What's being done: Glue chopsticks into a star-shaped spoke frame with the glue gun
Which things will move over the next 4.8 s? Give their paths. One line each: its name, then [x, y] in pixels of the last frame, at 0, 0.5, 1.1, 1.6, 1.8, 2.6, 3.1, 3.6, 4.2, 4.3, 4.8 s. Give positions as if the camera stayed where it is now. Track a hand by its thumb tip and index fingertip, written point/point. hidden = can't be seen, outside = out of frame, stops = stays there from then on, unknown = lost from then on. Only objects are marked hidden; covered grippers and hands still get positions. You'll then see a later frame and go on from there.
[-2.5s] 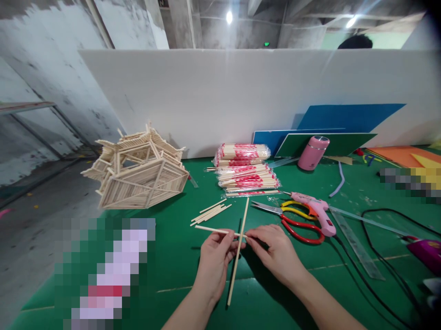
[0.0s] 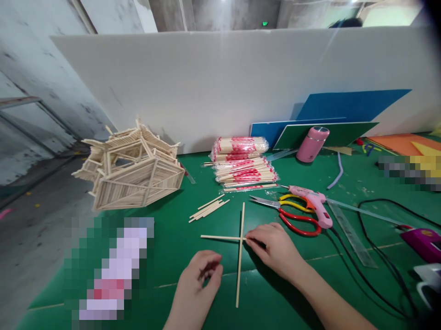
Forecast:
left hand: [225, 263]/[226, 257] [231, 243]/[233, 245] [231, 241]/[233, 249] [230, 247]/[236, 243] [232, 245]/[238, 247] [231, 245]/[234, 248] [194, 244]/[197, 249] [240, 267]/[247, 257] [243, 281]/[250, 273] [242, 277]/[250, 270] [252, 277]/[252, 264]
right hand: [248, 239]/[245, 242] [250, 244]/[245, 240] [249, 240]/[244, 243] [249, 241]/[244, 243] [248, 241]/[244, 242] [249, 241]/[245, 242] [249, 242]/[245, 242] [249, 262]/[245, 251] [250, 275]/[241, 271] [251, 270]/[244, 270] [252, 267]/[244, 268]

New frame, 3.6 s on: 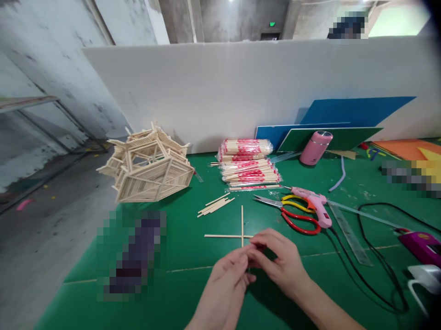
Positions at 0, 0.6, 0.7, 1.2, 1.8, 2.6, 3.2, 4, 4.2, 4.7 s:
short wooden chopstick piece: hidden hidden hidden hidden hidden hidden [218, 208] [223, 210] [226, 211] [253, 197]
left hand: [246, 253]/[252, 246] [248, 265]/[254, 261] [248, 262]/[254, 258] [256, 263]/[256, 253] [262, 241]/[264, 235] [231, 241]/[234, 234] [232, 238]/[236, 240] [233, 242]/[238, 244] [234, 242]/[237, 244] [234, 243]/[239, 240]
right hand: [253, 251]/[250, 242] [254, 262]/[247, 258] [255, 258]/[249, 257] [256, 256]/[249, 256] [278, 233]/[277, 245] [323, 270]/[326, 264] [236, 205]/[231, 202] [236, 205]/[230, 205] [238, 208]/[233, 206] [247, 198]/[245, 197]

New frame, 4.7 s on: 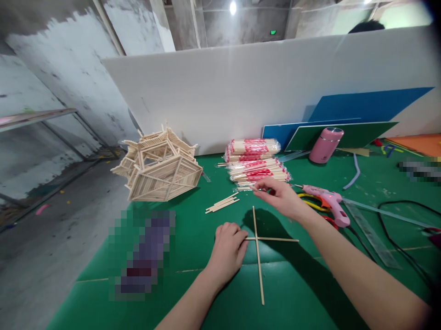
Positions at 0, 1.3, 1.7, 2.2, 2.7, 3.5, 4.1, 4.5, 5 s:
short wooden chopstick piece: [265, 191] [259, 208] [270, 202] [275, 201] [262, 214] [275, 221] [266, 227] stops
left hand: [245, 240]/[250, 238] [240, 229]/[244, 228] [240, 230]/[243, 230] [249, 241]/[252, 238] [247, 241]/[252, 240] [247, 239]/[253, 242] [250, 242]/[253, 242] stops
right hand: [257, 193]/[255, 192] [267, 226]/[261, 224] [274, 219]/[269, 216] [276, 215]/[273, 220] [271, 222]/[264, 221] [287, 213]/[274, 209] [275, 218]/[263, 216] [274, 221]/[261, 217] [277, 222]/[264, 212]

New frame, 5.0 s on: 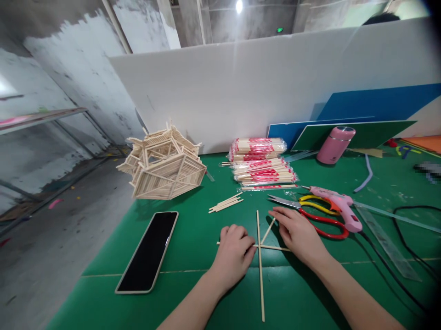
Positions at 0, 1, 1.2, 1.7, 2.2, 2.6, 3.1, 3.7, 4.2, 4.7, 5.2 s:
short wooden chopstick piece: [269, 230] [270, 227] [270, 227] [269, 228] [270, 230] [272, 226] [273, 223] [277, 220] [262, 188] [343, 193] [314, 218]
left hand: [255, 246]/[256, 247] [257, 248]/[264, 243] [260, 251]/[265, 244] [262, 253]/[266, 248] [262, 255]/[263, 248] [261, 253]/[263, 249] [257, 243]/[260, 240] [268, 220]/[266, 226] [259, 200]/[258, 206] [276, 213]/[278, 227] [236, 190]/[246, 194]
right hand: [283, 224]/[269, 213] [291, 213]/[283, 206] [291, 212]/[283, 205] [275, 222]/[266, 227] [278, 224]/[271, 230] [280, 222]/[276, 226] [280, 220]/[276, 223] [282, 216]/[283, 221] [350, 187]/[340, 197] [339, 188]/[326, 201] [296, 217]/[297, 242]

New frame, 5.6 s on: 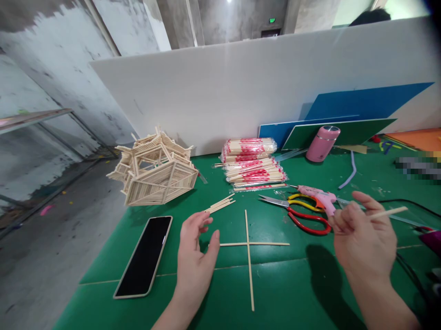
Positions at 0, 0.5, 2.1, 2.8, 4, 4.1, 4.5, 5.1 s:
short wooden chopstick piece: [378, 215] [270, 250] [424, 238] [291, 204] [259, 232] [259, 231] stops
left hand: [216, 233]/[211, 216] [276, 257]/[273, 226] [171, 252]/[168, 255] [240, 238]/[241, 232] [241, 242]/[246, 244] stops
right hand: [348, 203]/[357, 195] [273, 256]/[273, 274] [411, 213]/[428, 216] [288, 197]/[281, 206] [265, 232]/[261, 231] [264, 230]/[260, 231] [263, 226]/[255, 227] [263, 226]/[253, 227]

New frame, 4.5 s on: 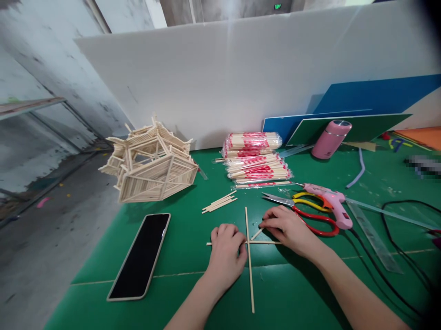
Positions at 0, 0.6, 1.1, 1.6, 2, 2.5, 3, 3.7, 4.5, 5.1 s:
right hand: [268, 226]/[258, 228] [268, 227]/[257, 228] [267, 227]/[257, 227] [267, 227]/[257, 227] [267, 226]/[257, 227] [265, 228]/[256, 228] [265, 228]/[257, 228] [267, 228]/[261, 230] [266, 232]/[262, 235] [265, 233]/[265, 238]

